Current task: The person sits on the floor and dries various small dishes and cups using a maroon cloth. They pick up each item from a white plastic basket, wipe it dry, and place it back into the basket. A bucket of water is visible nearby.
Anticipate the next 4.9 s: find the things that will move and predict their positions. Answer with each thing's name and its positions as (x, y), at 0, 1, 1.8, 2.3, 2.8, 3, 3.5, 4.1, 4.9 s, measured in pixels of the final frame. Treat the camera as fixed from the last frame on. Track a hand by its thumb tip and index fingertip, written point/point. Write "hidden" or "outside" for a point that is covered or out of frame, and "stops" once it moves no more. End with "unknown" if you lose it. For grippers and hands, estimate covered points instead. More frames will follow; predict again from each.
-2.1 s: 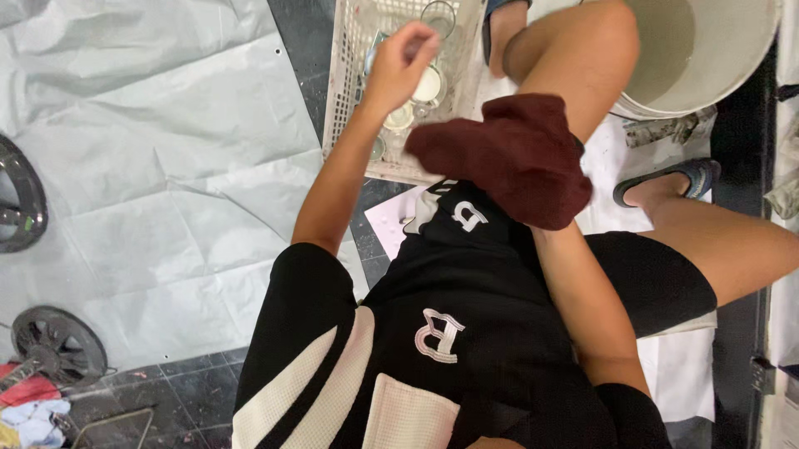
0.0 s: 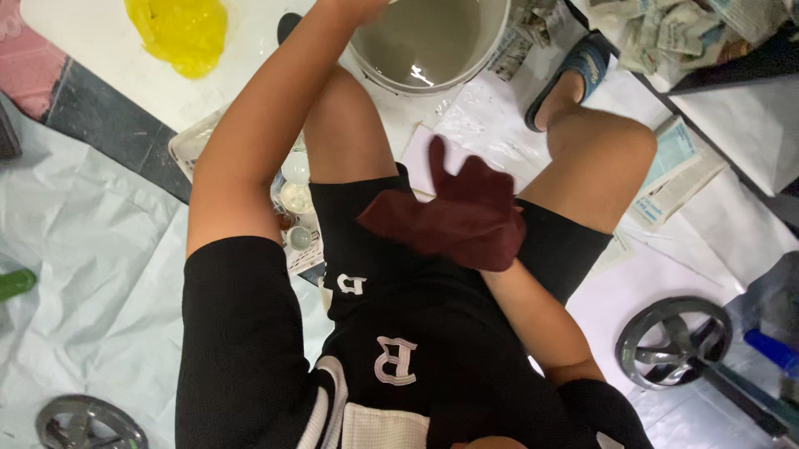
maroon cloth: (452, 215) (435, 160) (500, 159) (540, 151) (488, 161) (491, 172) (504, 144) (488, 161) (499, 141)
white teacup with colorful motifs: hidden hidden (487, 199) (488, 158) (457, 184) (469, 182) (448, 167) (455, 126) (498, 167)
right hand: (430, 205)/(429, 164) (463, 174)/(455, 153) (473, 157)/(465, 136) (455, 175)/(453, 148) (441, 195)/(440, 162) (447, 194)/(444, 156) (493, 149)/(488, 117) (461, 186)/(478, 150) (520, 111)/(494, 95)

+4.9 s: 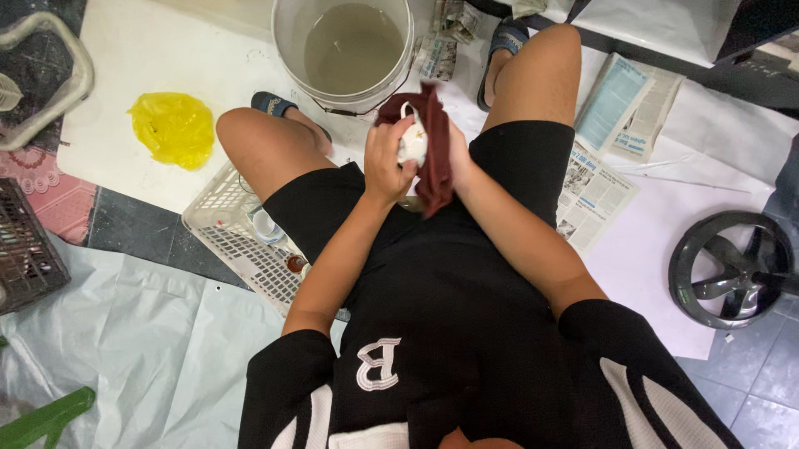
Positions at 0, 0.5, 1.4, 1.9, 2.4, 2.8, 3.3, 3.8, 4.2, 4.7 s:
maroon cloth: (432, 143) (435, 123) (426, 111) (444, 100) (418, 117) (414, 128) (438, 95) (424, 112) (436, 121) (437, 98)
white teacup with colorful motifs: (412, 141) (414, 138) (390, 107) (410, 122) (394, 143) (382, 131) (408, 113) (394, 127) (402, 121) (389, 92)
left hand: (415, 159)/(407, 119) (404, 130)/(412, 109) (407, 138)/(370, 95) (412, 152)/(393, 107) (393, 136)/(397, 134) (395, 141)/(380, 112) (397, 132)/(390, 101) (400, 119)/(403, 111) (410, 131)/(397, 103) (389, 112)/(371, 92)
right hand: (435, 114)/(412, 112) (439, 102)/(428, 104) (423, 106)/(411, 96) (415, 114)/(418, 104) (411, 130)/(407, 112) (406, 134)/(397, 125) (429, 113)/(424, 98) (415, 122)/(415, 111) (412, 125)/(413, 114) (420, 106)/(420, 96)

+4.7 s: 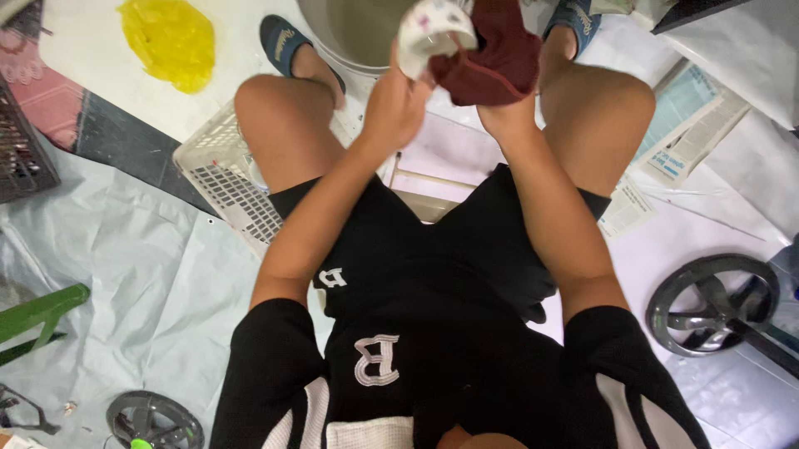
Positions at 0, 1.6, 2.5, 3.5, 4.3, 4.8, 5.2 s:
maroon cloth: (493, 60) (464, 70) (317, 234) (358, 235) (353, 229) (442, 204) (469, 165)
blue cup with white pattern: (259, 186) (259, 186) (259, 186) (228, 176) hidden hidden (357, 110)
left hand: (428, 67)/(409, 31) outside (274, 214)/(270, 206) (314, 181)/(279, 184) unknown
right hand: (469, 65)/(472, 51) (425, 84)/(444, 65) (309, 264)/(306, 253) (357, 254)/(346, 248) (316, 240)/(307, 199) (397, 200)/(414, 196) (419, 169)/(410, 157)

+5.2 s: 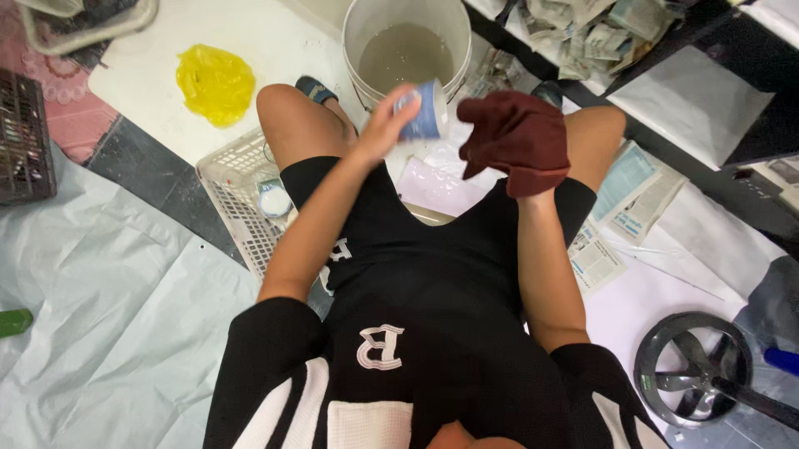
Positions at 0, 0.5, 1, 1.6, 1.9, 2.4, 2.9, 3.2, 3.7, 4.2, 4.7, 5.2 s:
maroon cloth: (518, 140) (455, 161) (470, 189) (489, 159) (475, 181) (477, 211) (472, 191) (467, 198) (504, 177) (484, 181) (494, 163) (487, 192)
blue cup with white pattern: (422, 112) (434, 163) (455, 173) (449, 167) (450, 177) (462, 185) (432, 184) (444, 205) (482, 164) (461, 155) (446, 150) (471, 166)
left hand: (415, 102)/(422, 94) (435, 137)/(446, 144) (463, 199)/(466, 143) (424, 144)/(449, 159) (447, 157)/(452, 167) (463, 209)/(469, 165) (417, 161)/(446, 177) (443, 178)/(459, 170) (489, 180)/(489, 140) (459, 139)/(475, 137) (430, 128)/(462, 145) (457, 146)/(466, 145)
right hand: (475, 147)/(471, 132) (450, 183)/(439, 174) (468, 147)/(451, 144) (464, 190)/(454, 176) (457, 205)/(448, 191) (471, 166)/(453, 175) (444, 227)/(447, 184) (442, 232)/(454, 182) (527, 150)/(495, 133) (481, 159)/(471, 136) (465, 183)/(464, 167) (457, 198)/(458, 162)

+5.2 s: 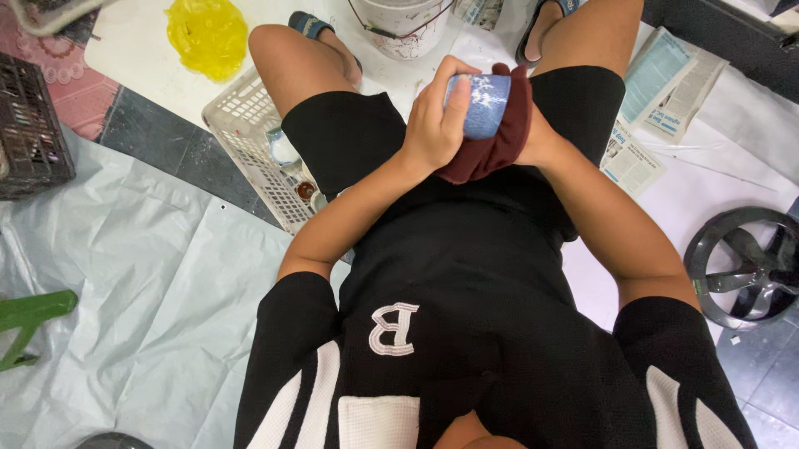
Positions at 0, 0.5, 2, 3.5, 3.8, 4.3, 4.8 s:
maroon cloth: (502, 135) (499, 145) (494, 85) (470, 85) (468, 78) (460, 92) (422, 153)
blue cup with white pattern: (481, 106) (484, 100) (452, 86) outside outside hidden hidden
left hand: (461, 82)/(473, 80) (473, 107)/(485, 64) (437, 80)/(466, 63) outside outside (369, 54)/(366, 34) (288, 221)/(279, 218)
right hand: (466, 146)/(464, 103) (475, 110)/(462, 87) (453, 115)/(457, 70) (451, 67)/(434, 68) (447, 67)/(434, 64) (440, 108)/(441, 103) (402, 178)/(374, 167)

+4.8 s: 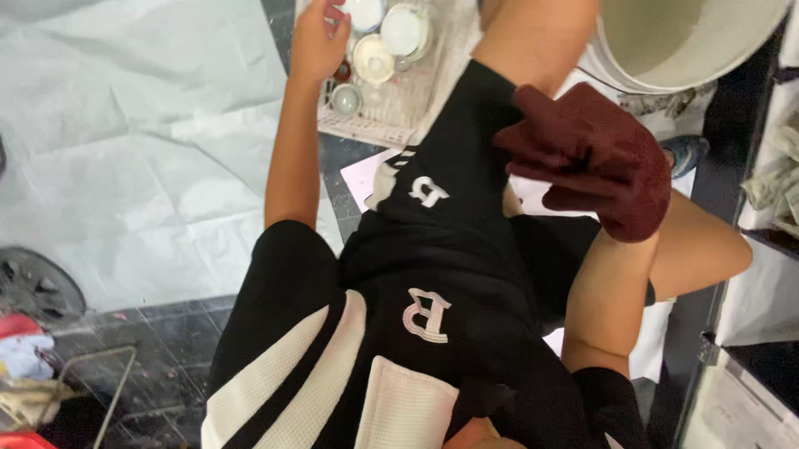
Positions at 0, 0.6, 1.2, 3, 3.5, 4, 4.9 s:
maroon cloth: (589, 156) (450, 123) (471, 127) (533, 146) (653, 132) (787, 89) (607, 200)
striped ceramic cup: (346, 100) (347, 88) (346, 77) hidden outside (660, 31) (635, 216)
left hand: (348, 18)/(342, 2) (354, 111)/(330, 83) (361, 94)/(328, 62) unknown
right hand: (542, 153)/(528, 108) (441, 119)/(432, 91) (463, 123)/(451, 101) (535, 120)/(532, 106) (697, 114)/(710, 74) (691, 84)/(743, 50) (572, 189)/(607, 131)

